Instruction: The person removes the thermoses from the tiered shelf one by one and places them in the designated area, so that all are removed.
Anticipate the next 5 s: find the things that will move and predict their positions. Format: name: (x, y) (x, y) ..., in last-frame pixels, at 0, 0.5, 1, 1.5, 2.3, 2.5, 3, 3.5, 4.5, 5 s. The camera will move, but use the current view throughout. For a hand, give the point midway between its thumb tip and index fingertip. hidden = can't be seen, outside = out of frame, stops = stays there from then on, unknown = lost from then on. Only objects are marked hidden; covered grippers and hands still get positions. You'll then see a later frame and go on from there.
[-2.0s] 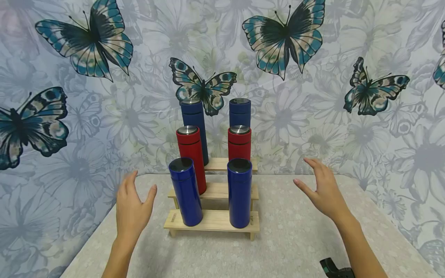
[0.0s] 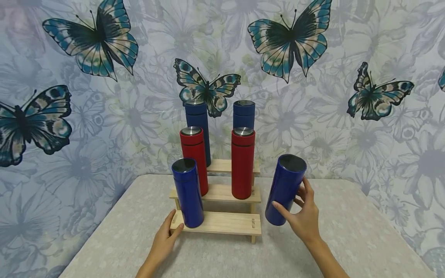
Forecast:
glossy blue thermos: (285, 190) (282, 174) (279, 176) stops
glossy blue thermos: (188, 192) (188, 192) (188, 192) (188, 192) (188, 192) (188, 192) (188, 192) (200, 202) (310, 158) (313, 169)
right hand: (283, 192) (279, 172) (274, 173) (274, 176) (236, 180) (207, 186) (186, 191) (198, 204) (306, 159) (311, 167)

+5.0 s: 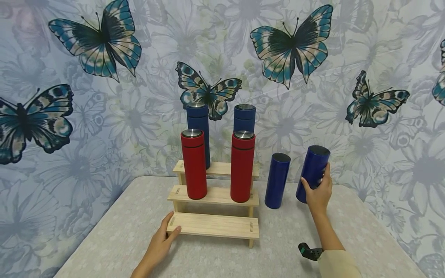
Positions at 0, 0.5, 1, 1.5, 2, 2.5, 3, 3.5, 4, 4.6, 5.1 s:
glossy blue thermos: (312, 174) (307, 182) stops
red thermos: (242, 166) (242, 166) (242, 166) (242, 166) (242, 166) (242, 166) (247, 171) (289, 171) (342, 172) (337, 188) (333, 183)
right hand: (309, 172) (304, 179) (303, 180) (303, 178) (268, 167) (237, 168) (242, 175) (284, 175) (336, 176) (332, 188) (329, 183)

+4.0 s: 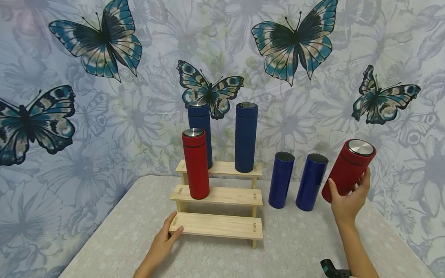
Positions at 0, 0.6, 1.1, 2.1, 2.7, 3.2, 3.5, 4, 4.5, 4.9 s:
red thermos: (348, 171) (343, 188) (339, 182) stops
red thermos: (197, 164) (197, 164) (197, 164) (197, 164) (197, 164) (197, 164) (197, 164) (197, 164) (204, 170) (233, 180)
right hand: (342, 175) (338, 187) (335, 182) (339, 185) (324, 169) (237, 164) (213, 165) (193, 164) (201, 171) (231, 182)

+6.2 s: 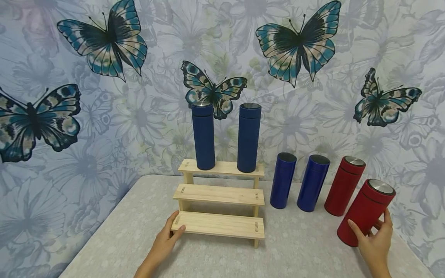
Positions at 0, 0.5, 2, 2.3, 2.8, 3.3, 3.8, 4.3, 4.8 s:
matte navy thermos: (248, 137) (248, 137) (248, 137) (247, 137) (251, 141) (282, 169) (322, 192) (326, 205) (325, 205)
right hand: (361, 212) (360, 211) (258, 150) (246, 135) (249, 140) (280, 170) (320, 193) (324, 203) (324, 203)

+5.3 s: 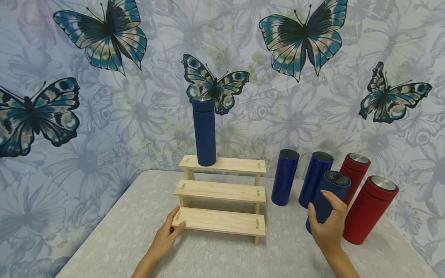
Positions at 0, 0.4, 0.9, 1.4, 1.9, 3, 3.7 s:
matte navy thermos: (205, 131) (205, 131) (205, 131) (205, 132) (205, 133) (289, 177) (291, 197)
right hand: (312, 198) (258, 187) (220, 146) (203, 124) (201, 124) (289, 181) (290, 194)

